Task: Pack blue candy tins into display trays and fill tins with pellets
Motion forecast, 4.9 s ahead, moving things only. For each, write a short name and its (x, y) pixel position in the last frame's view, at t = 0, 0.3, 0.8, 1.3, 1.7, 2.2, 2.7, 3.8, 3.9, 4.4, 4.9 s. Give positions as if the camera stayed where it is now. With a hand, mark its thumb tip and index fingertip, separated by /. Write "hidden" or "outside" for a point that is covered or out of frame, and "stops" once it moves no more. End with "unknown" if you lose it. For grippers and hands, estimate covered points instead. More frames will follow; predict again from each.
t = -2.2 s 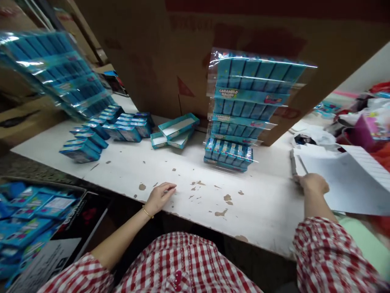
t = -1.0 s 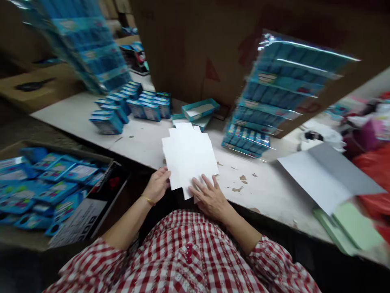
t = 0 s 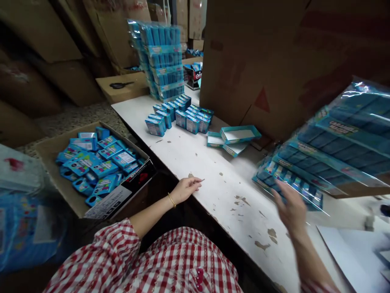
teal display tray: (235, 149) (238, 149) (199, 172) (202, 181) (202, 181) (202, 181) (202, 181) (199, 183) stops
bunch of four blue candy tins: (155, 125) (155, 125) (155, 125) (154, 122) (161, 128) (195, 151) (196, 153) (189, 148) (191, 151) (193, 151) (197, 156)
left hand: (202, 185)/(202, 183) (197, 181)/(199, 180) (165, 146)/(156, 136) (156, 130)/(151, 115) (164, 139)/(157, 120) (195, 167)/(181, 146) (188, 170)/(187, 152) (189, 177)/(185, 156) (188, 180)/(186, 158) (189, 169)/(185, 154) (190, 171)/(187, 156)
right hand: (273, 192)/(275, 181) (224, 140)/(225, 139) (197, 183)/(192, 175) (153, 127)/(160, 111) (164, 140)/(159, 121) (196, 160)/(190, 138) (198, 165)/(193, 144) (208, 160)/(198, 148) (203, 168)/(193, 158) (200, 171)/(191, 162) (199, 122)/(207, 111)

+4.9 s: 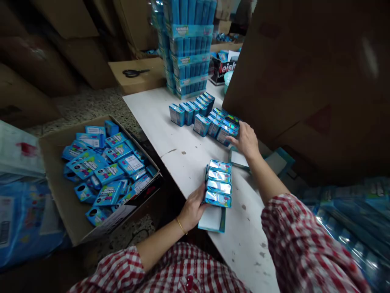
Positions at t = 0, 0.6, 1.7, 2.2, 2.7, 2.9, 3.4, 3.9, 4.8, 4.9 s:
teal display tray: (214, 212) (215, 207) (213, 196) (232, 226) (232, 229) (235, 236) (232, 230) (230, 224) (243, 242) (243, 242)
bunch of four blue candy tins: (218, 184) (217, 183) (220, 188) (247, 223) (248, 226) (252, 234) (248, 226) (244, 219) (243, 214) (243, 214)
pair of blue candy tins: (228, 133) (254, 156) (207, 211) (223, 245) (221, 245) (223, 252) (222, 246) (221, 241) (238, 272) (238, 272)
left hand: (209, 203)/(207, 184) (208, 209)/(204, 186) (221, 187)/(222, 181) (250, 227)/(243, 212) (246, 227)/(242, 219) (250, 236)/(248, 228) unknown
right hand: (227, 138)/(238, 123) (249, 169)/(267, 146) outside outside outside outside unknown

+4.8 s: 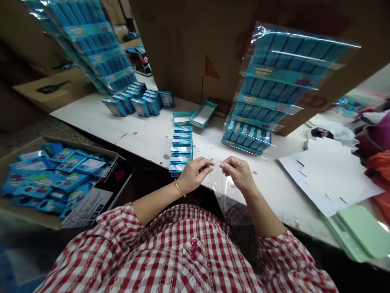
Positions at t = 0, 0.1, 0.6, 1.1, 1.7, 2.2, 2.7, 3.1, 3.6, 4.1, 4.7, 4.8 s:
teal display tray: (182, 153) (182, 153) (182, 153) (182, 153) (182, 153) (182, 153) (182, 153) (182, 153) (176, 158) (174, 157) (166, 141) (166, 141)
bunch of four blue candy tins: (182, 142) (182, 142) (182, 142) (182, 142) (182, 142) (182, 142) (182, 142) (182, 142) (177, 149) (173, 147) (168, 132) (168, 132)
pair of blue candy tins: (179, 164) (179, 164) (179, 164) (179, 164) (179, 164) (179, 164) (179, 164) (179, 164) (176, 174) (175, 177) (171, 165) (171, 165)
clear plastic bag: (227, 189) (222, 177) (197, 163) (186, 150) (193, 147) (181, 125) (176, 93) (182, 121) (179, 135) (180, 140) (179, 134) (179, 133)
left hand: (212, 169)/(215, 166) (206, 166)/(208, 166) (196, 164)/(191, 160) (179, 159)/(182, 156) (178, 158)/(179, 158) (159, 121)/(163, 121) (157, 105)/(161, 103) (174, 126)/(175, 127) (171, 137)/(172, 145) (170, 149)/(163, 141) (169, 144)/(171, 140) (170, 142)/(171, 139)
right hand: (220, 163)/(223, 170) (215, 160)/(219, 167) (197, 161)/(206, 167) (188, 163)/(192, 168) (191, 161)/(191, 163) (202, 120)/(200, 114) (193, 101)/(196, 103) (192, 129)/(190, 130) (191, 141)/(190, 143) (190, 147)/(191, 145) (193, 142)/(191, 145) (192, 140)/(191, 143)

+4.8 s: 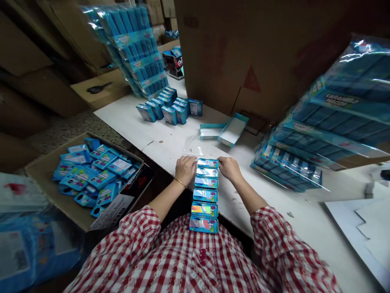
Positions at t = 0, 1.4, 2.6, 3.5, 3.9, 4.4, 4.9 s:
teal display tray: (205, 196) (205, 196) (205, 196) (205, 196) (199, 185) (199, 181) (202, 178)
bunch of four blue candy tins: (207, 180) (207, 180) (207, 180) (207, 180) (202, 170) (203, 166) (205, 165)
pair of blue candy tins: (204, 217) (204, 217) (204, 217) (204, 217) (197, 192) (195, 187) (199, 182)
clear plastic bag: (205, 152) (208, 154) (205, 184) (205, 172) (206, 168) (204, 166) (207, 169)
left hand: (195, 162)/(196, 158) (192, 169)/(191, 174) (188, 198)/(187, 198) (188, 187)/(190, 186) (186, 190)/(187, 191) (182, 185)/(183, 186) (208, 186)/(209, 184)
right hand: (219, 162)/(216, 164) (222, 175)/(222, 179) (216, 211)/(217, 212) (197, 225)/(193, 222) (192, 200)/(188, 191) (199, 200)/(195, 191) (214, 198)/(212, 199)

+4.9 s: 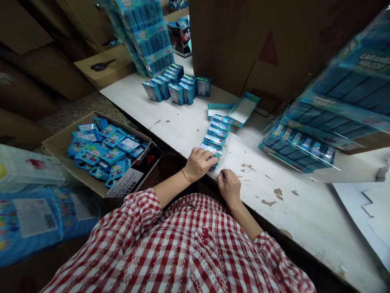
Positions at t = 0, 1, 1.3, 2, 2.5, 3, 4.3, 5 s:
teal display tray: (215, 143) (216, 146) (205, 154) (213, 149) (213, 148) (212, 148) (212, 150) (248, 152)
bunch of four blue candy tins: (218, 132) (219, 134) (215, 143) (223, 140) (223, 140) (222, 140) (221, 141) (260, 140)
pair of blue candy tins: (211, 151) (208, 157) (187, 154) (194, 143) (194, 144) (193, 144) (191, 144) (218, 136)
clear plastic bag: (216, 145) (214, 145) (206, 149) (213, 144) (214, 143) (213, 143) (211, 144) (244, 141)
left hand: (217, 159)/(218, 158) (191, 167)/(195, 171) (175, 148)/(176, 152) (178, 129)/(181, 137) (185, 147)/(186, 145) (182, 143)/(185, 145) (177, 138)/(183, 145) (217, 124)/(211, 126)
right hand: (222, 173)/(219, 174) (212, 176)/(211, 181) (187, 180)/(184, 178) (244, 139)/(245, 143) (237, 153)/(237, 149) (235, 153)/(235, 151) (237, 141)/(237, 147) (298, 131)/(294, 137)

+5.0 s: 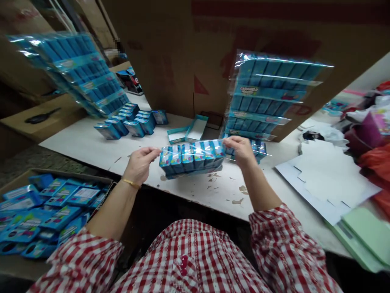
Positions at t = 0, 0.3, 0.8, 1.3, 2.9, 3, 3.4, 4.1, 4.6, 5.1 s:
white die-cut cardboard blank: (329, 171) (329, 171) (329, 171) (329, 171) hidden hidden (183, 168) (183, 168) (182, 169) (185, 173)
teal display tray: (193, 166) (248, 145) (252, 141) stops
bunch of four blue candy tins: (204, 153) (259, 134) (261, 132) stops
pair of blue candy tins: (171, 159) (227, 130) (234, 129) stops
clear plastic bag: (193, 157) (249, 136) (253, 133) stops
left hand: (164, 150)/(161, 153) (228, 117)/(221, 122) (232, 146)/(230, 147) (230, 173)/(224, 172) (185, 183)/(184, 176) (170, 185)/(166, 177) (169, 200)/(172, 192) (172, 195)/(177, 189) (177, 189)/(178, 191) (176, 190)/(175, 193)
right hand: (224, 140)/(225, 144) (289, 125)/(290, 131) (257, 159)/(254, 164) (308, 203)/(312, 197) unknown

